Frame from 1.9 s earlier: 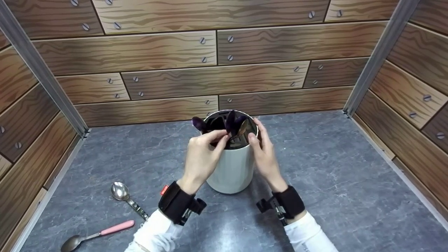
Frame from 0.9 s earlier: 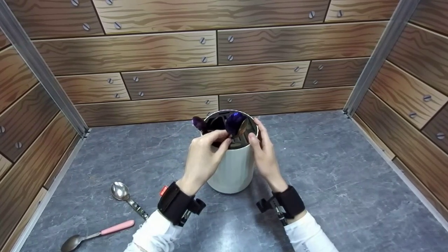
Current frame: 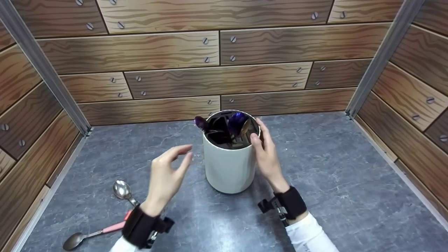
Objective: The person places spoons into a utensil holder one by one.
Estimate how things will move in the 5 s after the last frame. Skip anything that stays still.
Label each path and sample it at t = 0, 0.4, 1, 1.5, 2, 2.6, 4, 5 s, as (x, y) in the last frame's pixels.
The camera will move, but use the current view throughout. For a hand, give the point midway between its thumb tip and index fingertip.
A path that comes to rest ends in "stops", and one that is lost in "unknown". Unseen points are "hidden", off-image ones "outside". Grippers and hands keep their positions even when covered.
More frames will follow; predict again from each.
steel spoon with dark patterned handle: (132, 201) (132, 201) (132, 201) (136, 205) (138, 204) (144, 199) (174, 166) (170, 139)
left hand: (199, 152) (169, 165) (144, 189) (139, 200) (146, 197) (152, 195) (182, 163) (176, 138)

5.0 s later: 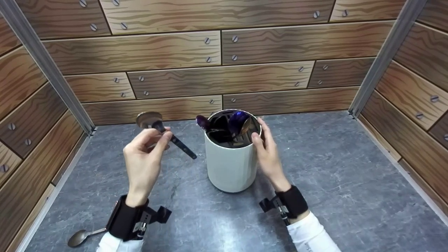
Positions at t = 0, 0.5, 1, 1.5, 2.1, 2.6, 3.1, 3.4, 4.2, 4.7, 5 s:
steel spoon with dark patterned handle: (169, 136) (169, 118) (180, 100) (195, 91) (207, 88) (216, 98) (218, 101) (218, 104) (217, 112) stops
left hand: (178, 137) (178, 120) (190, 101) (206, 91) (217, 88) (225, 97) (227, 101) (227, 103) (229, 112) (231, 115) (231, 116)

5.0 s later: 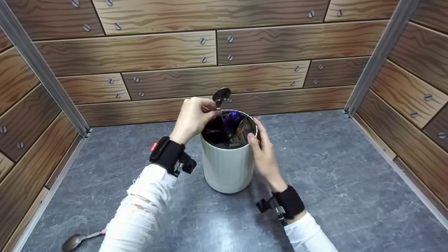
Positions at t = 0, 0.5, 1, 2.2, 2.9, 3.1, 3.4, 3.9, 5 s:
steel spoon with dark patterned handle: (215, 115) (216, 118) (218, 119) (217, 125) stops
left hand: (227, 117) (225, 120) (226, 121) (221, 126) (221, 125) (220, 124) (211, 118) (173, 140) (121, 219)

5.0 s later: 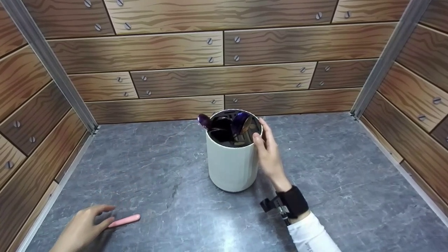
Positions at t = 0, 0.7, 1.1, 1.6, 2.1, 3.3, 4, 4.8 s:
pink-handled spoon: (108, 226) (106, 227) (109, 226) (123, 210) (154, 185) (191, 155) (207, 165) (214, 169)
left hand: (127, 214) (119, 229) (120, 229) (133, 213) (161, 186) (205, 160) (220, 166) (211, 162)
right hand: (263, 130) (263, 130) (263, 130) (263, 131) (263, 130) (279, 128) (224, 171) (230, 176)

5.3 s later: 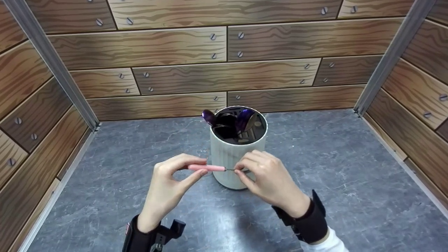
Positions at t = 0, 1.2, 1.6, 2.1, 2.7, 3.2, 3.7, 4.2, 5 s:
pink-handled spoon: (226, 169) (235, 159) (237, 154) (246, 160) (257, 150) (278, 121) (296, 75) (262, 77) (233, 97)
left hand: (214, 169) (230, 172) (238, 170) (247, 174) (223, 156) (210, 133) (218, 129) stops
right hand: (242, 173) (278, 137) (273, 139) (259, 153) (271, 146) (296, 116) (311, 71) (274, 73) (242, 93)

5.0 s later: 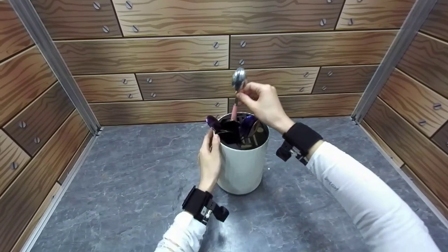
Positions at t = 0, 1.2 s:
pink-handled spoon: (236, 104) (229, 123)
right hand: (245, 100) (238, 126)

